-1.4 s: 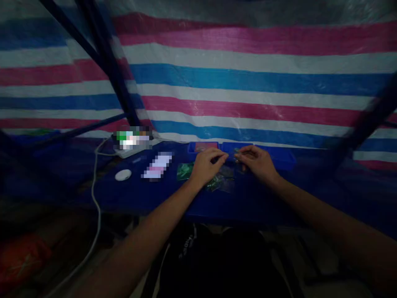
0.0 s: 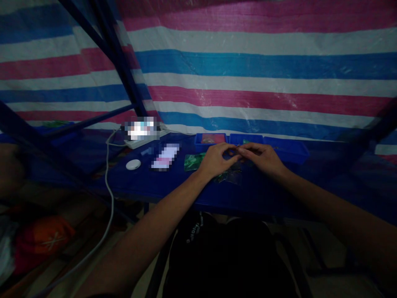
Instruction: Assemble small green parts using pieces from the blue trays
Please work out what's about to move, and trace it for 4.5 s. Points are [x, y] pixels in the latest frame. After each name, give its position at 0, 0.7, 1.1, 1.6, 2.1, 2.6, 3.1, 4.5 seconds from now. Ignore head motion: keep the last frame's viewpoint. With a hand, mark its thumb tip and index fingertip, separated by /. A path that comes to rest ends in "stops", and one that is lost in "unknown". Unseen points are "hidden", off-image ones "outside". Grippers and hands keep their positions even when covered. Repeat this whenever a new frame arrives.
small clear bag with green part: [239, 151] [253, 135] [269, 138] hidden hidden hidden hidden hidden
left hand: [241, 157]/[241, 149] [240, 167]/[236, 159] [235, 163]/[236, 156] [236, 156]/[235, 148] [237, 154]/[237, 143] [237, 159]/[242, 152] [234, 151]/[236, 148] [233, 150]/[237, 148]
right hand: [242, 152]/[239, 152] [257, 139]/[253, 135] [267, 137]/[269, 142] [241, 158]/[238, 149] [242, 155]/[242, 149] [243, 151]/[240, 150] [241, 154]/[239, 152] [240, 153]/[238, 154]

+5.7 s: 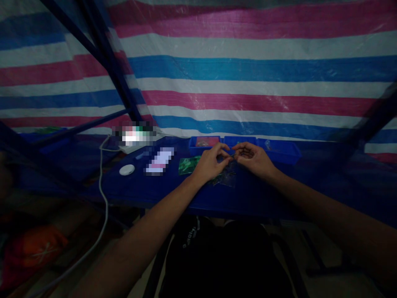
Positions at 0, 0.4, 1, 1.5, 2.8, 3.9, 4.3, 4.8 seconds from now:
small clear bag with green part: [233, 155] [234, 154] [229, 150] [244, 141] hidden hidden hidden hidden
left hand: [230, 160]/[232, 150] [231, 157]/[234, 146] [229, 155]/[228, 145] [235, 167]/[232, 159] [232, 163]/[233, 163] [230, 158]/[232, 157] [229, 159]/[231, 151] [229, 156]/[229, 148]
right hand: [235, 158]/[234, 150] [237, 154]/[237, 151] [236, 155]/[232, 154] [247, 145]/[244, 137] [235, 160]/[231, 159] [235, 159]/[236, 158] [234, 159]/[232, 154] [234, 158]/[233, 153]

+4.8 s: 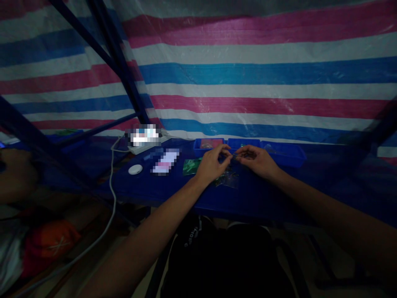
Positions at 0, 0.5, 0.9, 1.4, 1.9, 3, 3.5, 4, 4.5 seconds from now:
small clear bag with green part: [234, 156] [235, 155] [233, 155] [236, 154] [234, 154] [236, 153] [244, 146] [260, 146] hidden
left hand: [232, 157]/[233, 150] [234, 158]/[236, 152] [232, 158]/[238, 155] [234, 158]/[236, 155] [232, 157]/[236, 155] [232, 158]/[236, 156] [241, 170]/[236, 161] [238, 173]/[236, 170] [229, 165]/[235, 162]
right hand: [237, 160]/[237, 154] [238, 159]/[236, 151] [238, 156]/[235, 151] [240, 155]/[240, 148] [238, 156]/[238, 152] [240, 154]/[239, 148] [248, 148]/[246, 143] [258, 147]/[263, 148] [256, 144]/[258, 146]

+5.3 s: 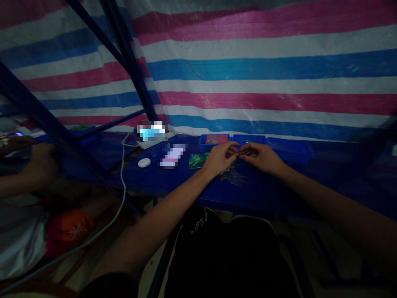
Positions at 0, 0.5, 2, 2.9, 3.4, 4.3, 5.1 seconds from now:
small clear bag with green part: [239, 153] [239, 151] [241, 146] [237, 151] [249, 140] hidden hidden
left hand: [237, 156]/[242, 146] [237, 153]/[238, 141] [237, 150]/[241, 142] [237, 154]/[235, 147] [232, 152]/[235, 149] [243, 172]/[241, 170] [237, 170]/[239, 172]
right hand: [241, 158]/[239, 153] [243, 153]/[244, 148] [244, 147]/[246, 145] [240, 154]/[237, 149] [253, 141]/[250, 139] [251, 185]/[247, 175] [245, 177]/[244, 176]

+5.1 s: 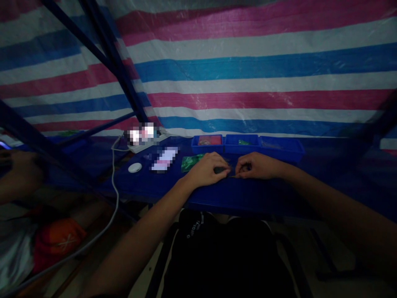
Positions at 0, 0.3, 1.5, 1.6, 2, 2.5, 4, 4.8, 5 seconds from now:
left hand: [230, 172]/[232, 173] [221, 152]/[222, 152] [217, 149]/[217, 147] [217, 149]/[216, 146] [221, 153]/[219, 146] [222, 154]/[219, 149] [227, 161]/[225, 154] [226, 158]/[228, 150] [226, 159]/[229, 150]
right hand: [238, 178]/[238, 177] [237, 180]/[235, 175] [244, 166]/[238, 168] [245, 166]/[239, 167] [246, 165]/[239, 164] [240, 159]/[235, 155] [234, 159]/[225, 160] [237, 152]/[229, 143] [236, 154]/[227, 144]

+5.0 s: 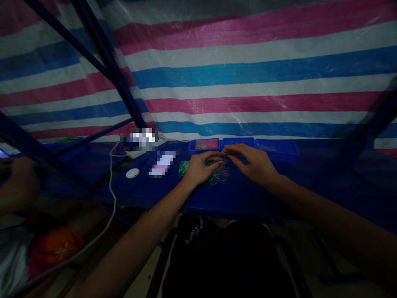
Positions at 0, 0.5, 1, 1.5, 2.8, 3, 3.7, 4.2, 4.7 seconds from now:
small clear bag with green part: [225, 156] [224, 157] [223, 158] [224, 157] [254, 134] [262, 141] hidden hidden hidden
small clear bag with green part: hidden hidden hidden hidden [245, 164] [245, 164] [242, 163] [237, 154] [233, 157]
left hand: [223, 163]/[225, 154] [224, 163]/[225, 154] [222, 164]/[223, 153] [222, 160]/[221, 151] [226, 169]/[227, 162] [229, 176]/[228, 166] [235, 167]/[237, 163] [233, 161]/[236, 149] [231, 158]/[232, 156]
right hand: [232, 158]/[222, 149] [231, 160]/[221, 150] [228, 163]/[218, 151] [228, 161]/[225, 150] [256, 135]/[252, 132] [262, 139]/[262, 139] [246, 165]/[242, 166] [239, 155]/[238, 150] [236, 158]/[236, 151]

